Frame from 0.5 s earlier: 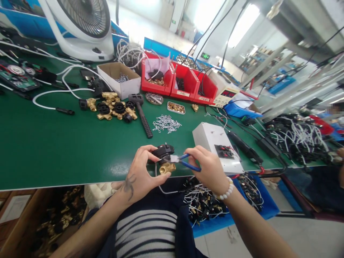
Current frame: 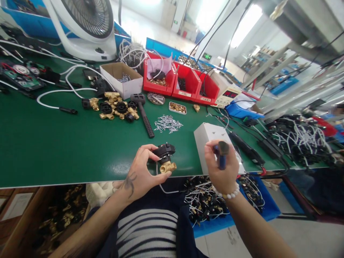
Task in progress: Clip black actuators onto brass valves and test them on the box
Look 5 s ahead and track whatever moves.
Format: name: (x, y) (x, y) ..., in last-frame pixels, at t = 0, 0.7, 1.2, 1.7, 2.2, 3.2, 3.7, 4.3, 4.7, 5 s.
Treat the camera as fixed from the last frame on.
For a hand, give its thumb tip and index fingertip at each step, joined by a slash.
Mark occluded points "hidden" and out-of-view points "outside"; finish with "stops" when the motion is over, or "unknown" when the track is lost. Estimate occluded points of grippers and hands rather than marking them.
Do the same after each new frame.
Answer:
blue-handled cutting pliers: (221, 154) (218, 156) (179, 161) (201, 154) (176, 163) hidden hidden (192, 158) stops
black actuator with brass valve attached: (166, 156) (166, 157) (166, 156) (165, 156) (165, 156) (178, 157) (178, 156) (171, 161) (174, 167) (174, 165)
left hand: (166, 169)/(156, 162) (166, 171)/(157, 163) (166, 171)/(157, 163) (165, 170)/(156, 162) (165, 171)/(155, 163) (169, 164)/(174, 165) (169, 165)/(172, 158) (162, 148)/(167, 151) (162, 149)/(170, 157) (163, 148)/(171, 155)
right hand: (200, 152)/(197, 149) (200, 152)/(197, 150) (193, 156)/(185, 156) (195, 153)/(189, 151) (189, 158)/(182, 158) (184, 166)/(186, 142) (183, 163)/(185, 144) (212, 132)/(212, 129) (210, 129)/(212, 130) (211, 128)/(212, 130)

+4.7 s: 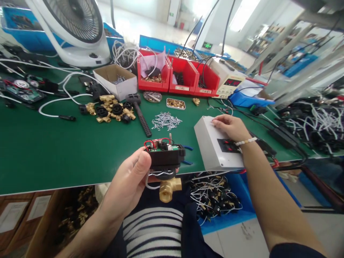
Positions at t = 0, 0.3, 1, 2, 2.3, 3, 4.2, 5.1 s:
black actuator with brass valve attached: (166, 164) (165, 162) (163, 162) (165, 159) (164, 158) (162, 156) (153, 157) (153, 156)
left hand: (148, 147)/(164, 154) (150, 146)/(164, 152) (170, 173)/(156, 148) (149, 147)/(163, 146) (148, 146)/(164, 145) (146, 147)/(162, 145) (136, 147)/(157, 148) (136, 145)/(155, 147)
right hand: (210, 121)/(213, 122) (211, 120)/(213, 123) (213, 118)/(214, 124) (213, 117)/(215, 124) (213, 117)/(214, 125) (213, 117)/(215, 125) (213, 113)/(215, 124) (210, 122)/(214, 123)

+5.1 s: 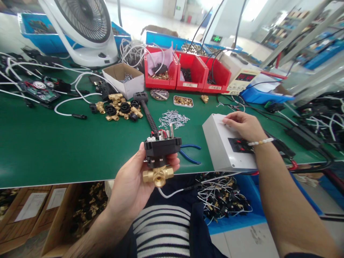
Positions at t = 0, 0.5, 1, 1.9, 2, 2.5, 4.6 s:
black actuator with brass valve attached: (162, 155) (161, 155) (161, 154) (152, 158) (146, 162) (142, 164) (155, 145)
left hand: (145, 144)/(164, 146) (145, 144)/(165, 146) (144, 144)/(165, 146) (153, 152)/(166, 155) (158, 155)/(166, 156) (149, 149)/(161, 151) (142, 134)/(160, 138)

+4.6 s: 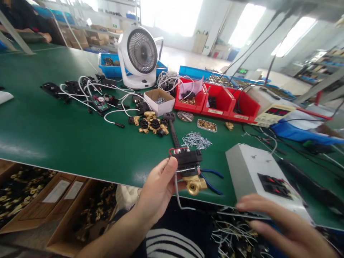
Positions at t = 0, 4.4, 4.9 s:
left hand: (181, 155)/(190, 160) (143, 129)/(142, 126) (122, 131)/(119, 130)

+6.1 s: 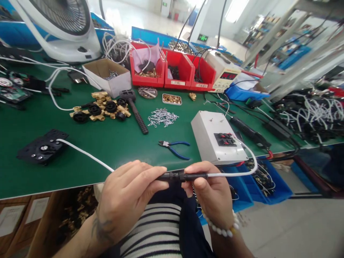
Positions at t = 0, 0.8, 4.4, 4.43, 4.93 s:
black actuator with white cable: (43, 148) (43, 148) (119, 143) (121, 143) (155, 169)
white test lead with black connector: (195, 176) (193, 175) (182, 181) (182, 181) hidden
left hand: (166, 180)/(163, 174) (169, 183)/(164, 174) (122, 147)/(113, 142) (122, 147)/(113, 142) (149, 172)/(140, 186)
right hand: (196, 178)/(189, 171) (195, 178)/(187, 172) (207, 118)/(207, 117) (207, 118)/(207, 116) (207, 114)/(211, 117)

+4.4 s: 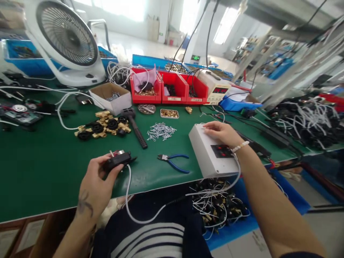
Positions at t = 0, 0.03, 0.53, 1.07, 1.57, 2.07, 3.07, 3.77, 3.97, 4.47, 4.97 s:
black actuator with white cable: (118, 161) (120, 161) (148, 188) (141, 193) (158, 170) (163, 185) (147, 168) (142, 162) (142, 162) (147, 158) (144, 159)
brass valve with black collar: (83, 133) (83, 133) (83, 133) (83, 133) (83, 133) (95, 145) (121, 172) (157, 186) (165, 181) (166, 187) (170, 177)
left hand: (121, 164)/(113, 159) (121, 164)/(113, 159) (145, 189)/(137, 205) (146, 191)/(145, 213) (143, 180)/(141, 166) unknown
right hand: (202, 131)/(203, 130) (203, 131)/(203, 129) (202, 127)/(206, 130) (223, 118)/(219, 123) (167, 166)/(160, 158) (184, 176)/(164, 167) (143, 174)/(146, 160) (163, 193)/(154, 177) (166, 190)/(162, 170) (169, 196)/(162, 174) (183, 178)/(166, 178)

